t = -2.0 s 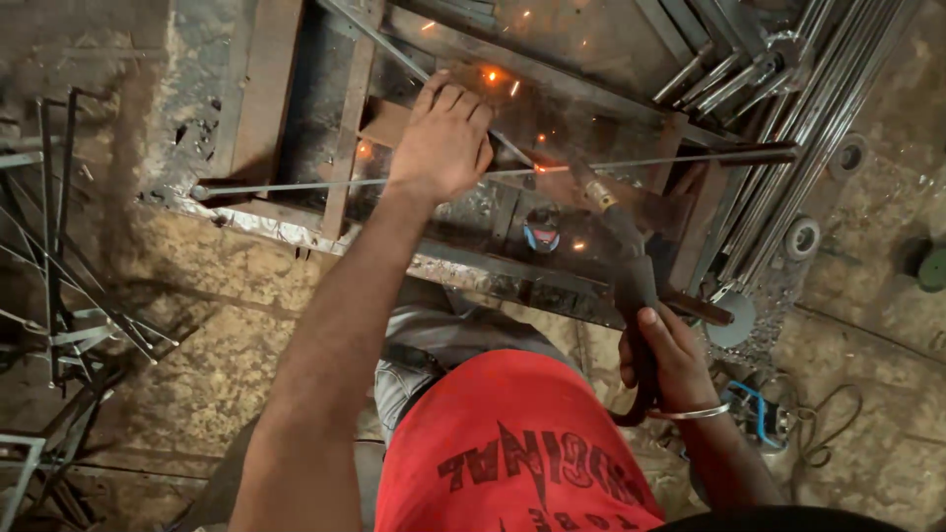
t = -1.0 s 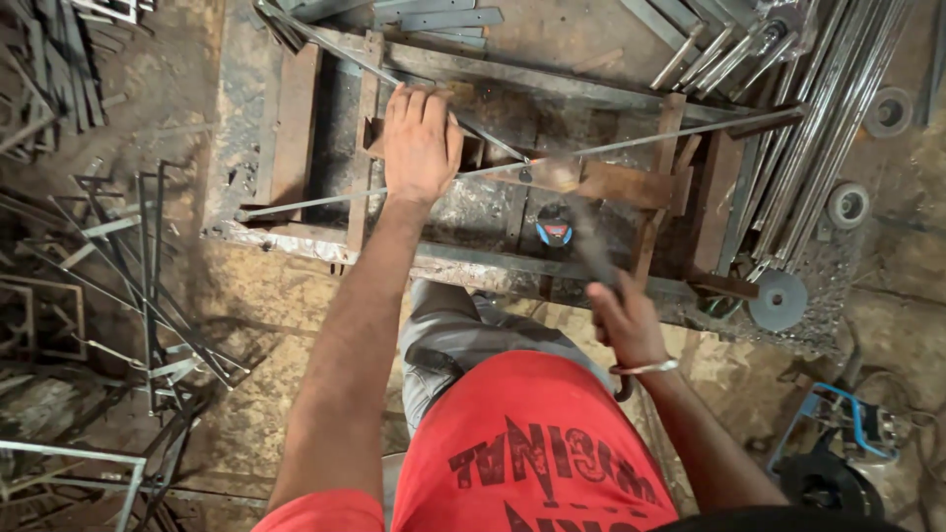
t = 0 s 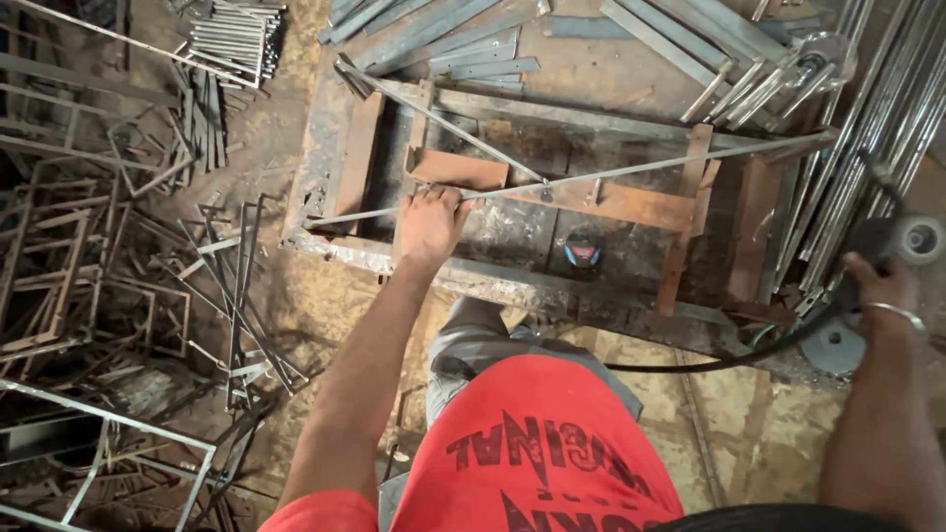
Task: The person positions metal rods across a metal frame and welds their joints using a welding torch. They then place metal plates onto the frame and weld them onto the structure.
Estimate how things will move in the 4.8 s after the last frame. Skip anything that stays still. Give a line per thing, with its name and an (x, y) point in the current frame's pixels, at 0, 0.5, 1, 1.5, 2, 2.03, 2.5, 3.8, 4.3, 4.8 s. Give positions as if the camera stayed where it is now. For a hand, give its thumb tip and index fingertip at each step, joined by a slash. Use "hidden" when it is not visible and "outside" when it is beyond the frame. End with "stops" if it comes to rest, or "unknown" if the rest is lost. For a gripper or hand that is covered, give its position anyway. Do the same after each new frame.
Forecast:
welding torch with black handle and cable: (872, 244) (822, 251) stops
flat steel bar with a tube end: (680, 33) (680, 33) (680, 33) (680, 33) (623, 20) (624, 18) (668, 80) (594, 248) (597, 243) (634, 249)
left hand: (471, 204)/(455, 202) (480, 212)/(453, 215) (481, 215)/(460, 216) (482, 222)/(468, 219) (487, 220)/(469, 217) (487, 220)/(470, 216) (480, 198)/(464, 192) (578, 231)/(592, 243) (571, 223)/(581, 232) (604, 225)/(608, 233)
right hand: (846, 253)/(860, 255) (877, 267)/(881, 267) (666, 90)/(685, 75) (674, 77)/(689, 53) (675, 61)/(687, 51) (672, 60)/(685, 47) (727, 185)/(735, 174) (720, 309)/(727, 296) (715, 322)/(740, 295) (734, 326)/(751, 312)

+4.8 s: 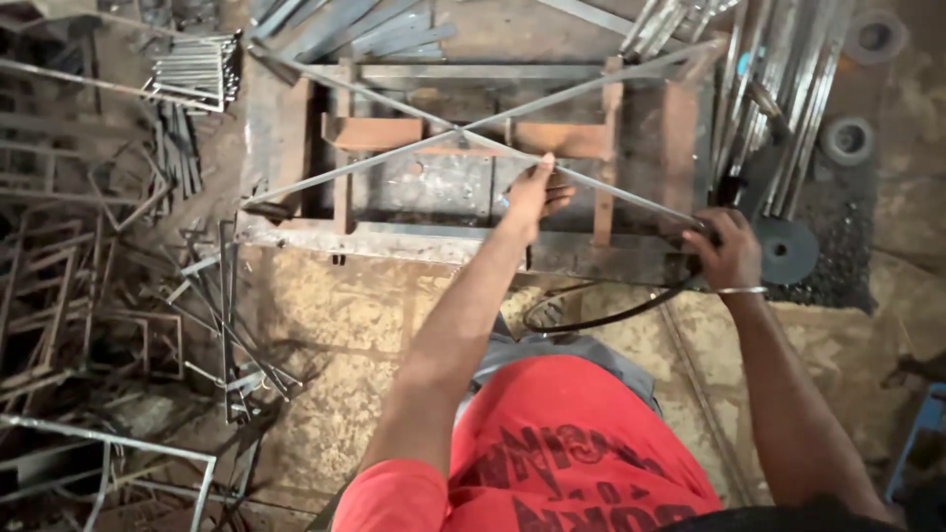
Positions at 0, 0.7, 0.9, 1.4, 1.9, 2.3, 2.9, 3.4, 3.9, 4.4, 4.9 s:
flat steel bar with a tube end: (581, 177) (592, 180) (591, 177) (555, 170) (554, 159) (553, 163) (548, 146) (527, 141) (507, 142) (517, 140) (519, 137)
left hand: (546, 158)/(556, 168) (524, 146)/(536, 160) (522, 148)/(538, 164) (526, 158)/(544, 168) (529, 156)/(549, 167) (530, 159)/(549, 172) (518, 130)/(541, 152) (513, 124)/(539, 145) (507, 127)/(531, 143) (510, 127)/(530, 139) (516, 127)/(536, 138)
right hand: (687, 233)/(703, 216) (703, 237)/(717, 221) (707, 236)/(723, 214) (532, 177)/(536, 154) (543, 161)/(535, 146) (546, 165)/(537, 151) (551, 150)/(544, 136) (548, 148)/(545, 134) (530, 141)/(530, 125) (487, 113)/(483, 95) (488, 116)/(484, 92)

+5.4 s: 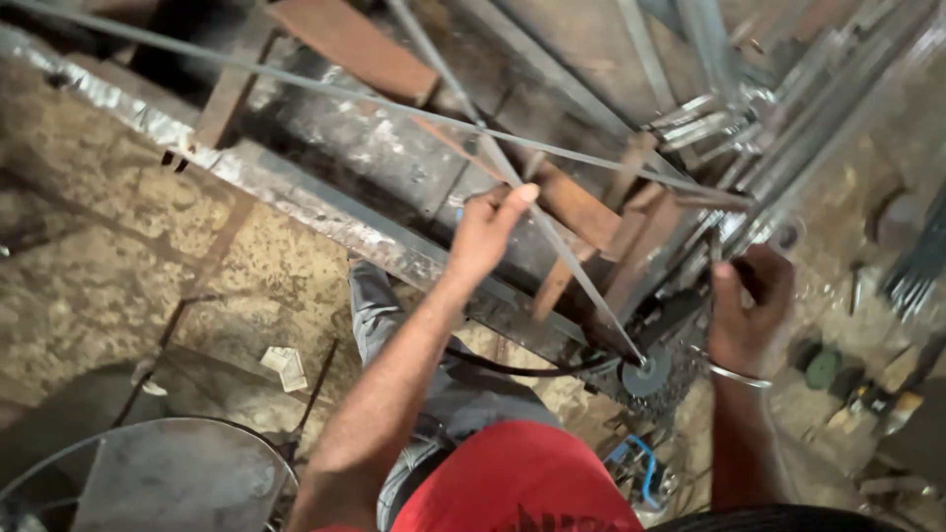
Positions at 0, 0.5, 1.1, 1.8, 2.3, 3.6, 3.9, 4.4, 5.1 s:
welding torch with black handle and cable: (684, 304) (672, 298) (651, 369) (650, 370) (650, 371) (540, 308) (532, 300) (527, 294) (522, 290)
flat steel bar with a tube end: (562, 248) (548, 244) (604, 284) (632, 325) (579, 288) (550, 258) (549, 267) (557, 287) (548, 283)
left hand: (527, 194)/(528, 205) (513, 185)/(519, 197) (558, 248)/(557, 253) (586, 277)/(574, 296) (547, 244)/(536, 255) (516, 219)/(523, 227) (515, 224)/(518, 233) (514, 223)/(514, 235) (506, 217)/(512, 226)
right hand: (723, 268)/(743, 259) (681, 305)/(685, 303) (646, 368)/(646, 370) (629, 409)/(615, 416) (624, 381)/(634, 379) (539, 334)/(524, 339) (531, 325)/(517, 331) (525, 316)/(508, 321) (524, 315)/(511, 311)

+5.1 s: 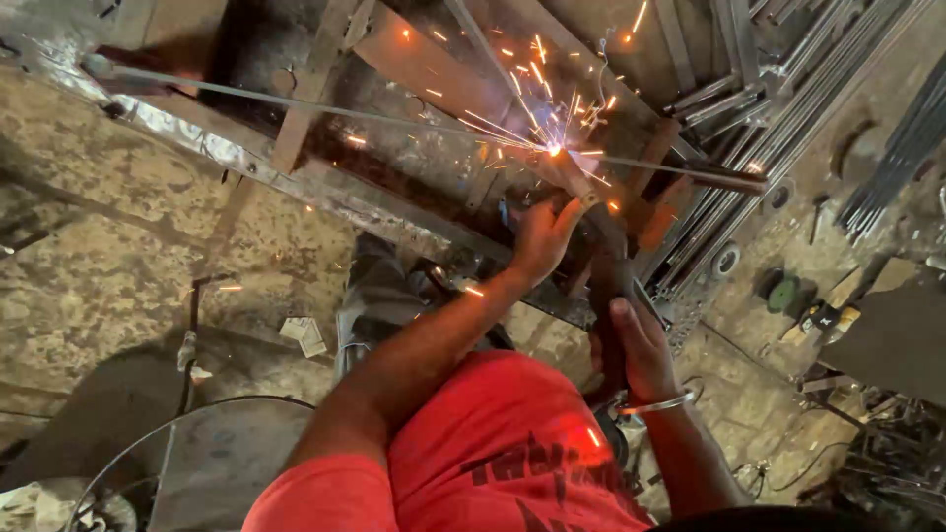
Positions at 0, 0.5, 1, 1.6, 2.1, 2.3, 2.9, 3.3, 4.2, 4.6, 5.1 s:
welding torch with black handle and cable: (610, 275) (646, 288) (638, 309) (546, 281) (533, 279) (521, 269) (525, 234) (533, 236) stops
flat steel bar with a tube end: (619, 259) (597, 221) (595, 208) (685, 265) stops
left hand: (580, 202)/(584, 209) (586, 184)/(564, 211) (602, 184)/(577, 202) (537, 198)/(511, 177) (589, 244)/(574, 168) (598, 261)/(573, 187) (576, 273)/(563, 189) (584, 269)/(561, 193) (583, 263)/(568, 193) (575, 260)/(571, 182) (573, 261)/(559, 189)
right hand: (626, 302)/(602, 297) (658, 314)/(626, 318) (640, 333)/(610, 326) (544, 302)/(518, 294) (528, 287)/(512, 278) (515, 282)/(509, 264) (516, 249)/(493, 238) (531, 244)/(509, 229) (534, 239)/(514, 231) (536, 241)/(518, 229) (534, 240)/(513, 223)

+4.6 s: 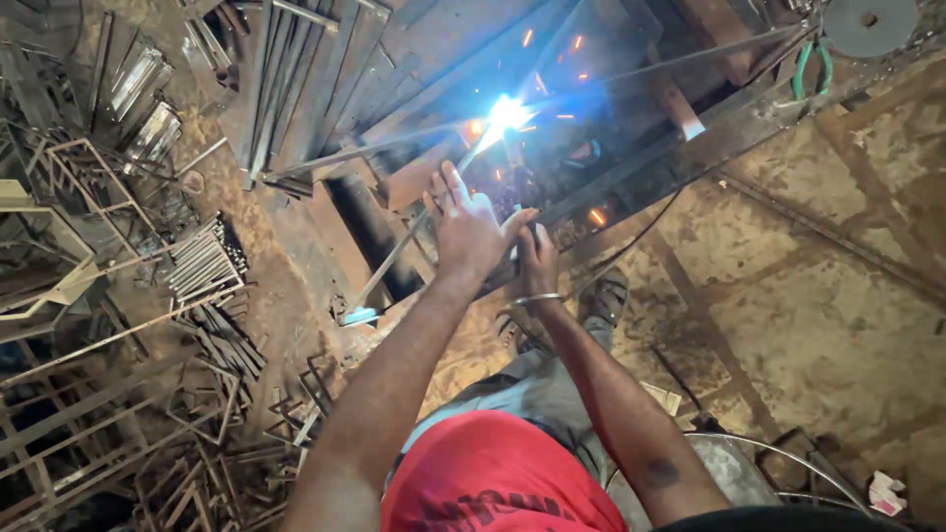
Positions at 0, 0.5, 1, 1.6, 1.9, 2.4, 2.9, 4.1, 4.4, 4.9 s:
welding torch with black handle and cable: (529, 216) (528, 216) (522, 214) (527, 220) (529, 235) (528, 235) (525, 223) (656, 215) (704, 163) outside
left hand: (532, 215)/(472, 189) (531, 217)/(472, 201) (527, 216)/(469, 199) (529, 222)/(470, 200) (531, 228)/(472, 202) (527, 229)/(468, 201) (522, 214)/(468, 204) (523, 223)/(491, 204) (488, 219)/(465, 204) (400, 203)/(381, 191)
right hand: (524, 226)/(516, 230) (522, 227)/(516, 228) (517, 226)/(511, 231) (521, 232)/(520, 226) (524, 248)/(519, 251) (523, 246)/(517, 246) (523, 231)/(514, 236) (661, 233)/(639, 243) (716, 185)/(692, 198) outside

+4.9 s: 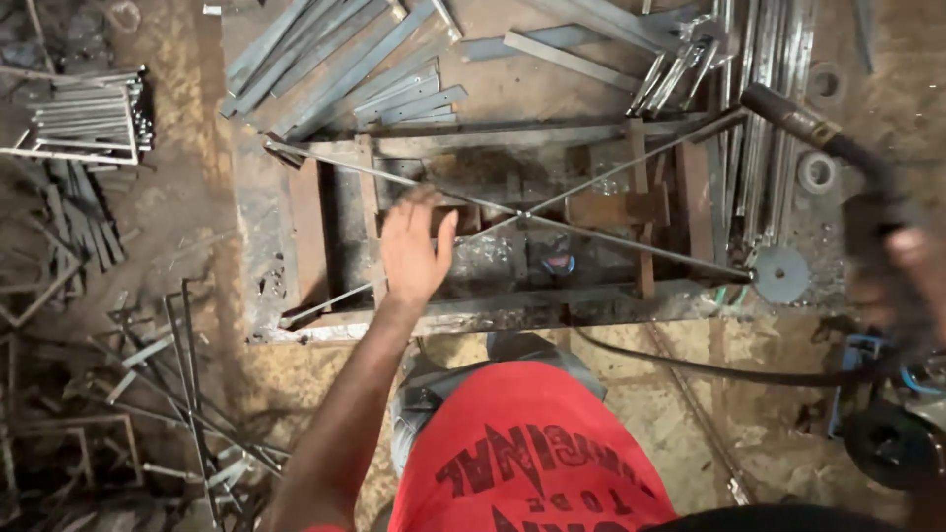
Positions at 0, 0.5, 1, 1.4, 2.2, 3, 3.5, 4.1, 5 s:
welding torch with black handle and cable: (875, 214) (631, 95) (604, 162) (596, 170) (593, 143) (672, 80) (713, 161) (632, 147) (582, 81)
left hand: (451, 218)/(435, 197) (459, 196)/(445, 182) (459, 204)/(446, 190) (464, 201)/(449, 189) (462, 204)/(448, 184) (462, 195)/(447, 185) (454, 202)/(437, 189) (446, 228)/(430, 201) (450, 247)/(430, 227)
right hand: (876, 222)/(837, 239) (629, 82)/(664, 111) (607, 146)/(659, 154) (596, 154)/(622, 163) (586, 137)/(628, 137) (678, 91)/(675, 101) (716, 175)/(711, 176) (625, 163)/(626, 158) (576, 111)/(594, 63)

